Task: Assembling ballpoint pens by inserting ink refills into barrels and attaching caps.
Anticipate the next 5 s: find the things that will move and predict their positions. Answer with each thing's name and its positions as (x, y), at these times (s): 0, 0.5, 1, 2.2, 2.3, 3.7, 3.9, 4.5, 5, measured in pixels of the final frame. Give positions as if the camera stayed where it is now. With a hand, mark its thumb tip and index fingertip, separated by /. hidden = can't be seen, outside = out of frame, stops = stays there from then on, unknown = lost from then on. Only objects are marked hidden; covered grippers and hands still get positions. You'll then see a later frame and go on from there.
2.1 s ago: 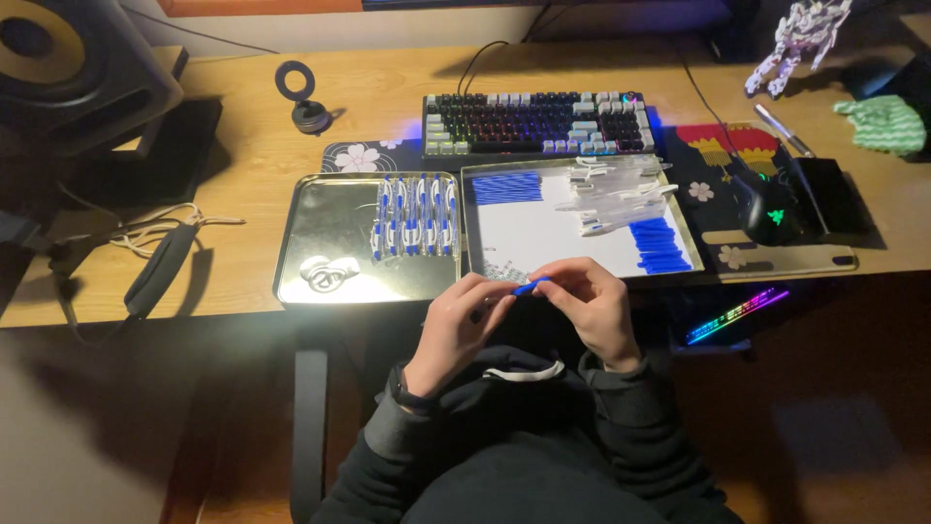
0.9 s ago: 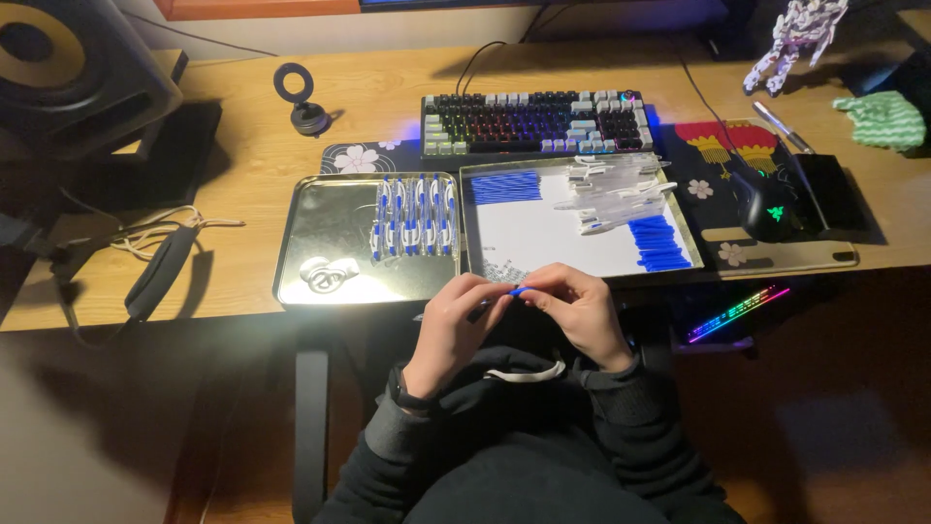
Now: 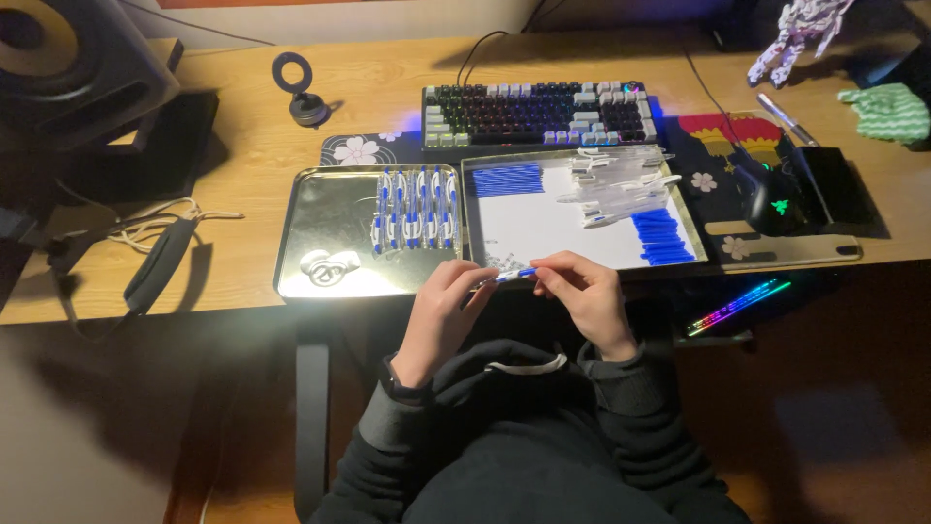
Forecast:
clear pen with white clip and blue end: (492, 279) (482, 280) (480, 274) (470, 270) (450, 262) (371, 191) stops
left hand: (490, 288)/(497, 274) (493, 283)/(502, 276) (486, 278)/(491, 270) (478, 277)/(484, 268) (453, 266)/(460, 260) (368, 203)/(374, 198) (366, 204)/(370, 198) (455, 265)/(472, 247) (460, 269)/(478, 252)
right hand: (536, 269)/(528, 261) (527, 273)/(521, 265) (522, 282)/(507, 253) (538, 278)/(514, 262) (541, 274)/(515, 260) (535, 276)/(516, 277) (542, 274)/(522, 273) (586, 226)/(583, 209) (589, 219)/(593, 219)

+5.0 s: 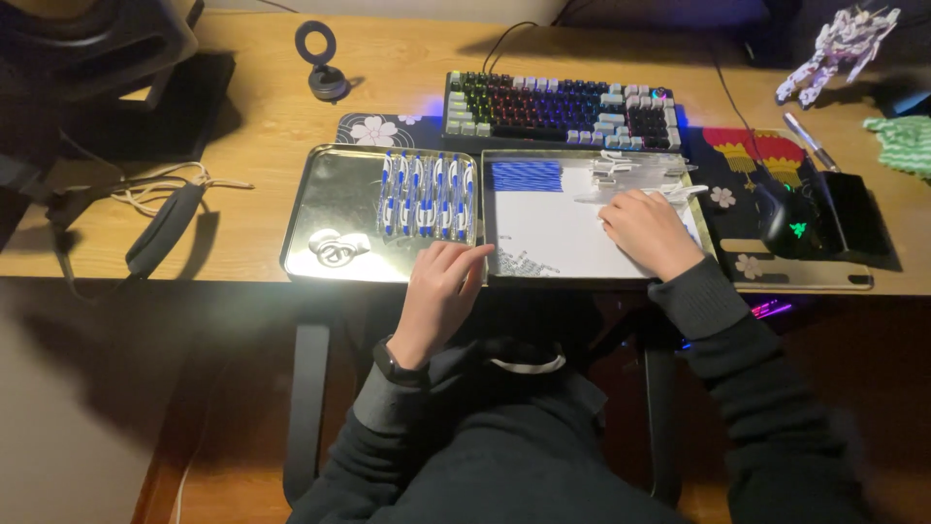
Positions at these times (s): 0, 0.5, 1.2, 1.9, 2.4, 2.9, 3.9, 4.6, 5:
clear pen barrel with white clip: hidden (570, 251) (490, 267) (514, 285) stops
left hand: (474, 264)/(495, 249) (516, 279)/(523, 254) (494, 272)/(504, 259) (521, 289)/(528, 274) stops
right hand: (604, 225)/(608, 224) (570, 268)/(562, 250) (497, 236)/(495, 231) (559, 287)/(553, 282) (544, 289)/(539, 281) (547, 283)/(543, 278) (539, 223)/(530, 212) (517, 218)/(528, 193) (526, 216)/(531, 203)

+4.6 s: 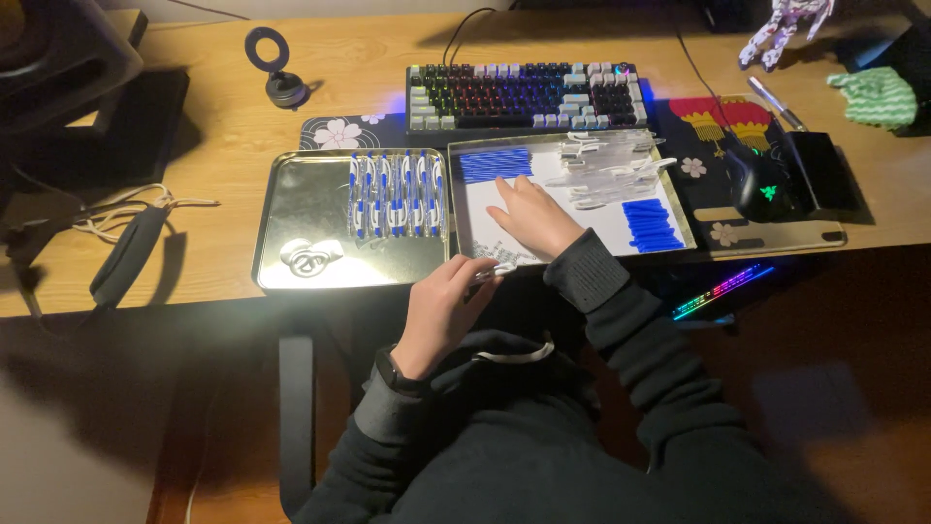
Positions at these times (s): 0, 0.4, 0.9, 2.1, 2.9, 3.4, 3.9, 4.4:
clear pen barrel with white clip: (484, 277) (483, 277) (486, 279) (485, 277) (468, 294) stops
thin blue ink refill: hidden (493, 183) (515, 210) (545, 260) (530, 289) hidden hidden hidden
left hand: (496, 283)/(497, 266) (495, 281)/(497, 267) (498, 284)/(499, 269) (489, 287)/(506, 260) (502, 290)/(501, 284) stops
right hand: (490, 207)/(499, 181) (499, 204)/(503, 191) (524, 211)/(537, 220) (570, 307)/(535, 248) (624, 287)/(543, 289) (604, 225)/(605, 214) (634, 224)/(630, 220) (643, 211)/(643, 218)

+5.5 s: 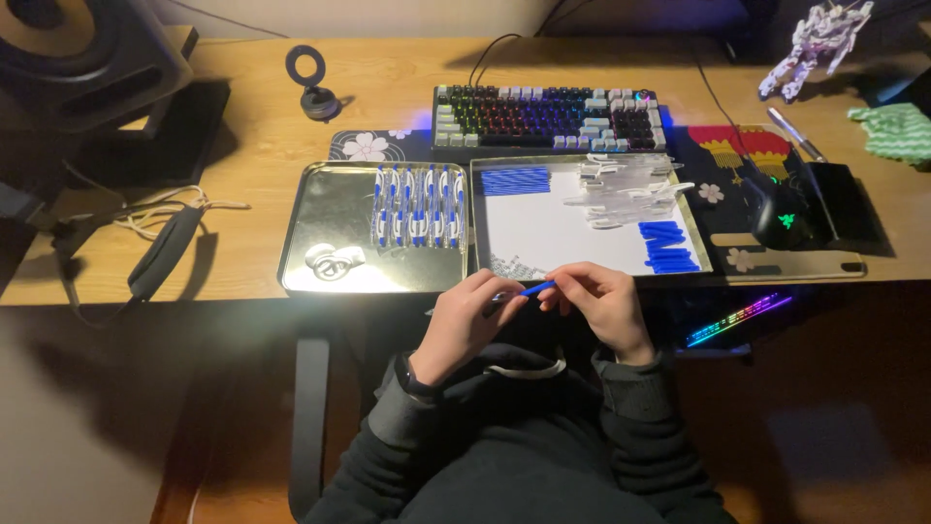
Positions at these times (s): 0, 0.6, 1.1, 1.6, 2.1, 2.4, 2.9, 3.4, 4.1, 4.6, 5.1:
clear pen barrel with white clip: (487, 300) (484, 293) (487, 299) (501, 287) (506, 300) (510, 299) (519, 291) (465, 259) (498, 274) (502, 275) (332, 225)
short blue pen plunger: (538, 288) (532, 283) (527, 294) (537, 283) (536, 303) (538, 303) (549, 287) (495, 254) (531, 272) (534, 271) (343, 199)
left hand: (523, 299)/(522, 293) (517, 292)/(517, 283) (521, 301)/(521, 293) (494, 295)/(503, 280) (500, 296)/(509, 300) (503, 296)/(514, 297) (519, 300)/(530, 286) (460, 268)/(471, 256) (493, 284)/(502, 272) (496, 284)/(506, 267) (333, 240)/(331, 220)
right hand: (555, 275)/(543, 277) (546, 280)/(541, 276) (529, 298)/(523, 288) (544, 286)/(538, 277) (537, 308)/(533, 300) (540, 307)/(540, 300) (548, 290)/(544, 286) (625, 243)/(611, 226) (616, 270)/(639, 211) (537, 297)/(556, 227) (565, 266)/(588, 217)

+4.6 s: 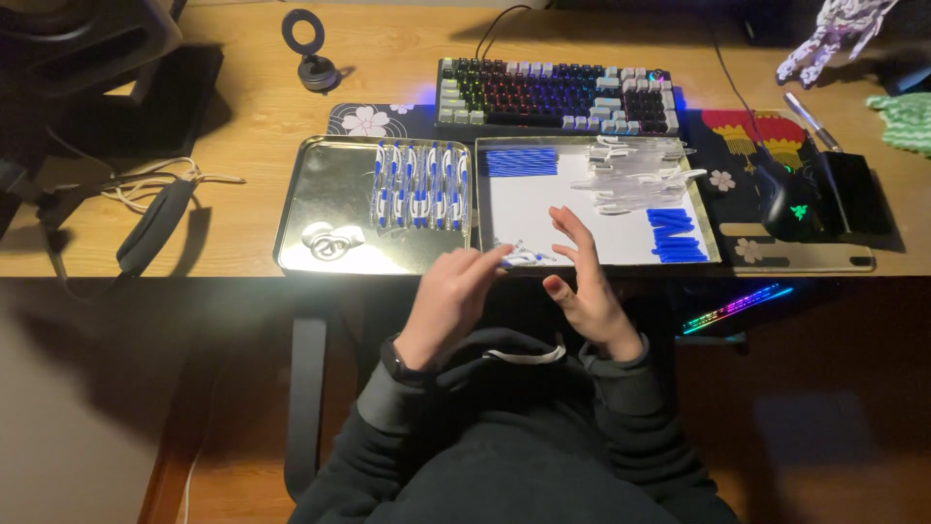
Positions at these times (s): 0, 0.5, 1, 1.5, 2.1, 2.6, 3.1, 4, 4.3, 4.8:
clear pen barrel with white clip: (506, 261) (330, 205) (302, 213) (342, 207) (344, 193) (361, 189) (372, 199) stops
short blue pen plunger: (540, 258) (342, 177) (292, 196) hidden hidden hidden hidden hidden hidden hidden
left hand: (500, 270)/(511, 253) (330, 219)/(328, 199) (311, 208)/(300, 202) (329, 222)/(327, 217) (337, 221)/(341, 215) (360, 210)/(357, 204) (376, 199)/(369, 198) (378, 216)/(367, 198) (385, 223)/(378, 203) (388, 223)/(389, 205)
right hand: (542, 284)/(563, 212) (572, 253)/(597, 202) (573, 251)/(598, 201) (569, 254)/(596, 201) (569, 255)/(589, 203) (609, 218)/(602, 201) (581, 215)/(578, 202) (613, 211)/(616, 205) stops

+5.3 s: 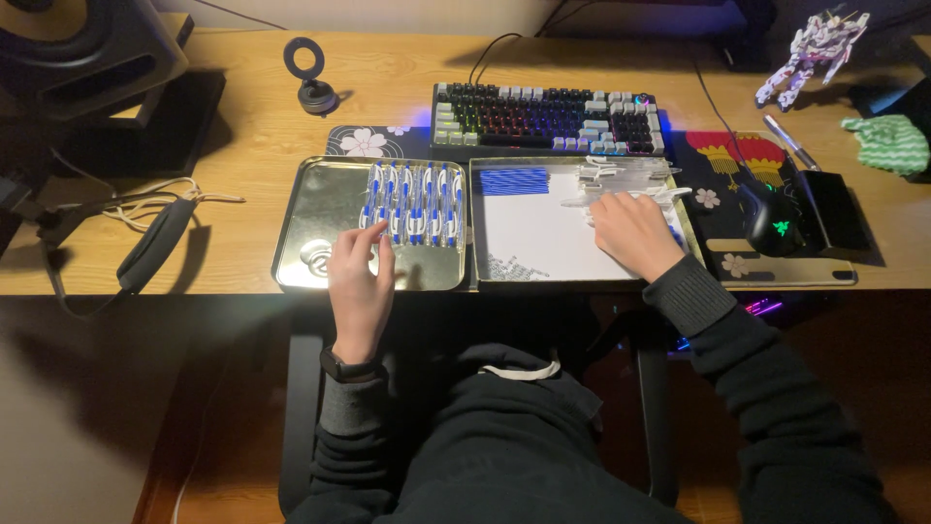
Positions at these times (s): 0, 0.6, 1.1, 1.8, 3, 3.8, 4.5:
clear pen barrel with white clip: (599, 205) (599, 203) (564, 210) (466, 253) (471, 262) (479, 271) (472, 269)
left hand: (385, 240)/(388, 224) (387, 240)/(392, 226) (458, 268)/(467, 244) (460, 267)/(471, 246) (474, 273)/(479, 253) (481, 278)/(492, 260) (481, 273)/(487, 257)
right hand: (605, 224)/(605, 222) (603, 223)/(600, 212) (555, 223)/(553, 195) (509, 266)/(510, 257) (535, 236)/(533, 227) (500, 265)/(491, 261) (584, 187)/(581, 186)

